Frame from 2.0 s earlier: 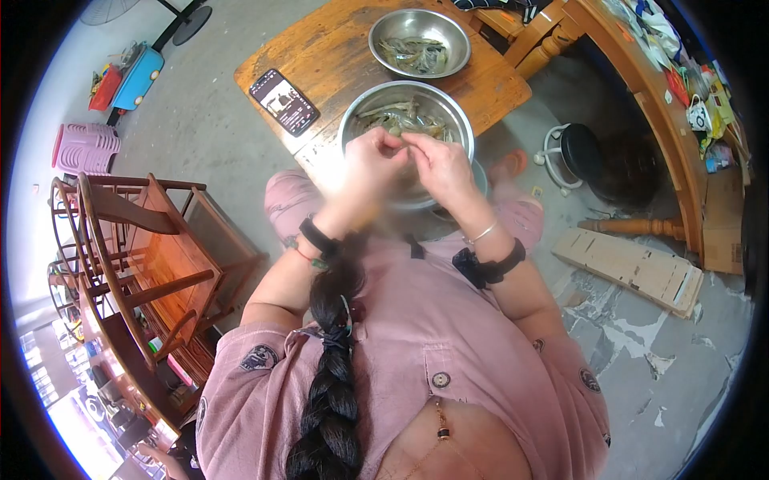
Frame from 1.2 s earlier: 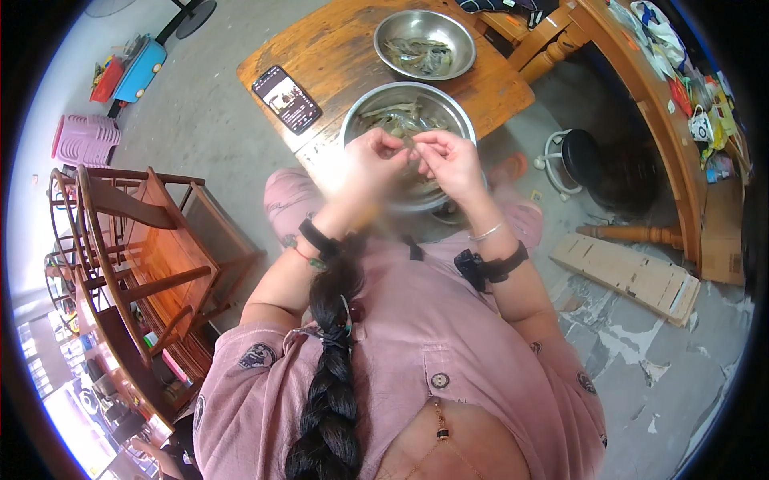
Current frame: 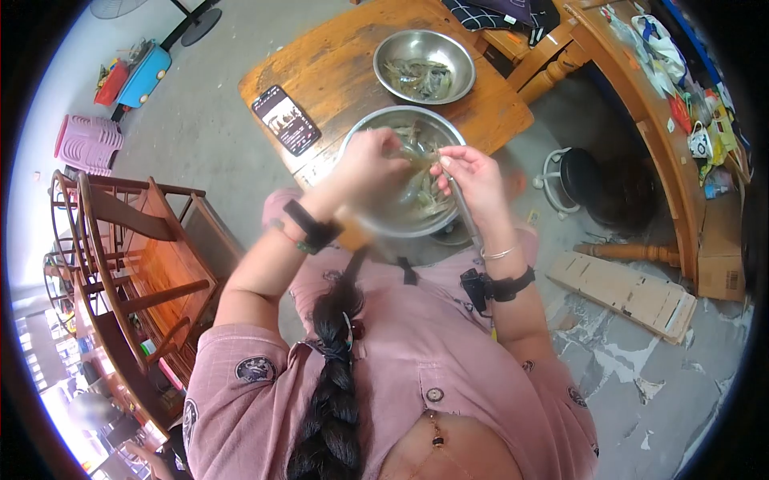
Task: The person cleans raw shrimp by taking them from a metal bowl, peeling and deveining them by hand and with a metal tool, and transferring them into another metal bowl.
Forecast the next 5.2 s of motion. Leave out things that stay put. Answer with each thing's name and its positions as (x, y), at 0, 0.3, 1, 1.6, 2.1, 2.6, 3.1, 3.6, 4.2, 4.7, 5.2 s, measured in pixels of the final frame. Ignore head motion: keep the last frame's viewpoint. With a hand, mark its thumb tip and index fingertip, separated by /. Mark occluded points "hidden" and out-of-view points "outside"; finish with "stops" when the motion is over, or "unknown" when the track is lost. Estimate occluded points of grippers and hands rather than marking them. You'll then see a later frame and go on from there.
slim metal deveining tool: (463, 206) (454, 196) (456, 198) (461, 225) (465, 214) (467, 211) (450, 196) hidden hidden hidden hidden
raw grey shrimp: hidden hidden hidden hidden hidden hidden (420, 101) (402, 165) (399, 173) (402, 166) (405, 165)
left hand: (400, 157)/(391, 148) (413, 69)/(414, 67) (425, 58)/(422, 55) (407, 66)/(404, 64) (433, 92)/(424, 80) (423, 80)/(422, 78) (417, 105)/(411, 91) (397, 164)/(388, 158) (394, 166)/(385, 160) (401, 166)/(390, 160) (404, 163)/(394, 161)
right hand: (445, 155)/(438, 151) (439, 160)/(432, 153) (434, 159)/(429, 155) (442, 181)/(437, 174) (446, 169)/(441, 163) (451, 168)/(446, 162) (444, 164)/(440, 159) (415, 174)/(413, 166) (413, 178)/(411, 172) (414, 170)/(408, 154) (417, 161)/(412, 154)

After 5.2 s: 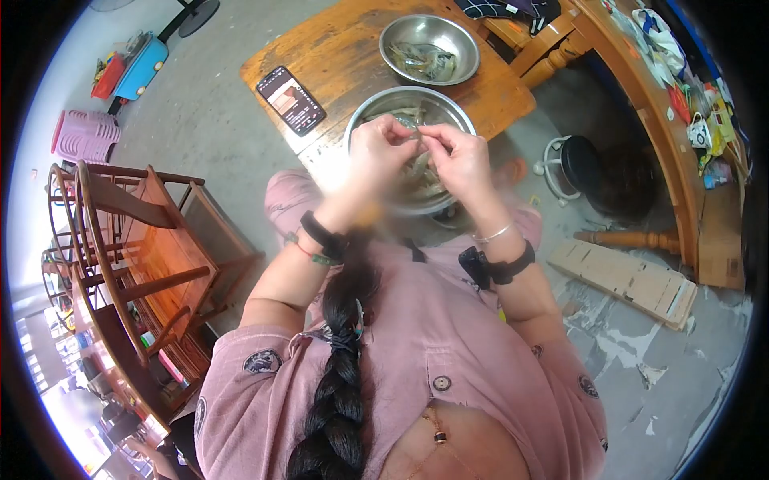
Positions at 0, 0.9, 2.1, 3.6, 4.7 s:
slim metal deveining tool: hidden (456, 185) (493, 114) (486, 109) (478, 117)
left hand: (414, 138)/(404, 136) (406, 141)/(398, 138) (416, 43)/(419, 44) (407, 51)/(409, 50) (418, 67)/(414, 66)
right hand: (428, 135)/(423, 128) (434, 134)/(425, 130) (483, 99)/(481, 93) (475, 100)/(471, 87) (468, 112)/(464, 99)

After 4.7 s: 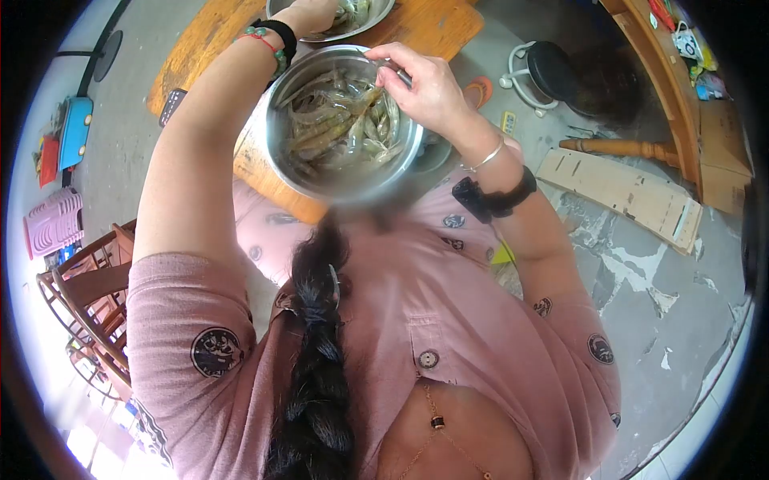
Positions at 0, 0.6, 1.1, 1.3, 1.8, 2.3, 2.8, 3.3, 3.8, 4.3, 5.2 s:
slim metal deveining tool: (400, 72) (404, 79) (405, 77) (404, 78) (402, 89) (402, 85) (409, 84) (409, 92) (428, 157) (397, 148) (374, 122)
raw grey shrimp: hidden hidden hidden hidden hidden hidden hidden (313, 1) (335, 100) (344, 113) (334, 112)
left hand: (323, 21)/(319, 21) (347, 3)/(347, 5) outside (342, 2)/outside (327, 4)/(325, 2) outside outside outside (316, 89)/(305, 86) (333, 118)/(321, 109) (330, 114)/(318, 104)
right hand: (385, 69)/(374, 55) (387, 73)/(377, 56) (387, 74)/(376, 57) (388, 74)/(377, 57) (387, 82)/(374, 65) (384, 84)/(375, 69) (392, 81)/(382, 65) (389, 87)/(382, 70) (381, 79)/(379, 67) (366, 92)/(361, 76) (355, 121)/(345, 101)

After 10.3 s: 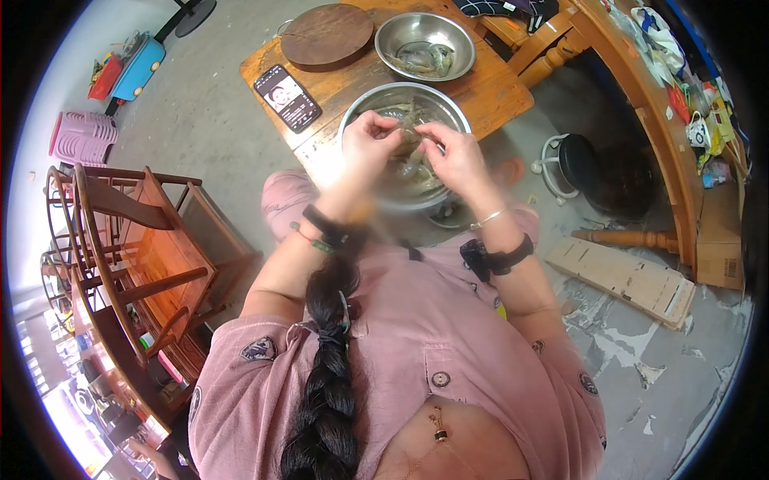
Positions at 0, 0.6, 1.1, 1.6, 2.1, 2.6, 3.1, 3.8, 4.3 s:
slim metal deveining tool: (435, 143) (435, 141) (453, 128) (470, 124) (473, 122) (478, 131) (480, 131) (469, 132) (446, 142)
raw grey shrimp: hidden hidden hidden hidden hidden hidden hidden (425, 77) (419, 124)
left hand: (401, 129)/(395, 123) (406, 130)/(399, 123) (401, 129)/(396, 121) (419, 50)/(420, 40) (413, 61)/(417, 58) (411, 57)/(419, 54) (423, 70)/(421, 60) (430, 87)/(425, 85) (417, 126)/(424, 129)
right hand: (428, 138)/(421, 127) (427, 137)/(420, 125) (442, 125)/(437, 112) (460, 119)/(457, 108) (464, 115)/(460, 104) (469, 121)/(467, 109) (471, 121)/(470, 109) (455, 127)/(450, 113) (435, 140)/(430, 125)

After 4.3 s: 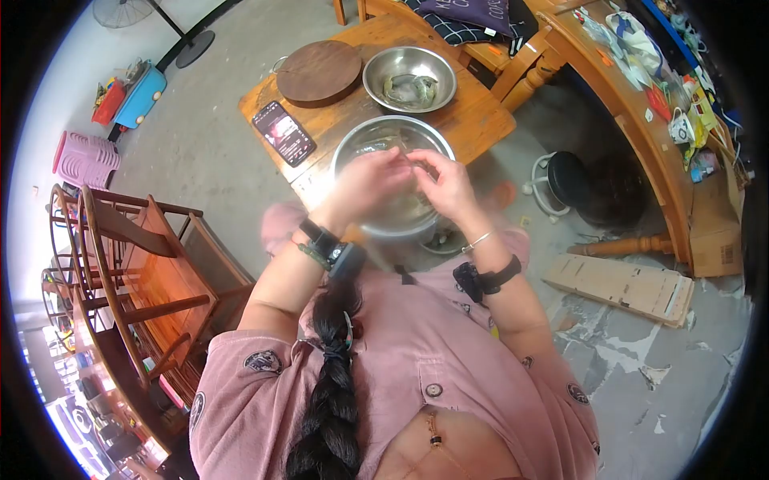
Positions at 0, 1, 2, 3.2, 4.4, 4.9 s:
slim metal deveining tool: (428, 169) (428, 168) (415, 176) (419, 168) (435, 204) (450, 193)
left hand: (401, 156)/(408, 159) (399, 171)/(397, 164) (388, 160)/(382, 153) (399, 162)/(392, 155) (392, 166)/(386, 163) (386, 164)/(379, 159)
right hand: (418, 168)/(413, 155) (421, 172)/(416, 159) (412, 175)/(405, 164) (412, 163)/(405, 150) (408, 165)/(402, 157) (432, 151)/(426, 141)

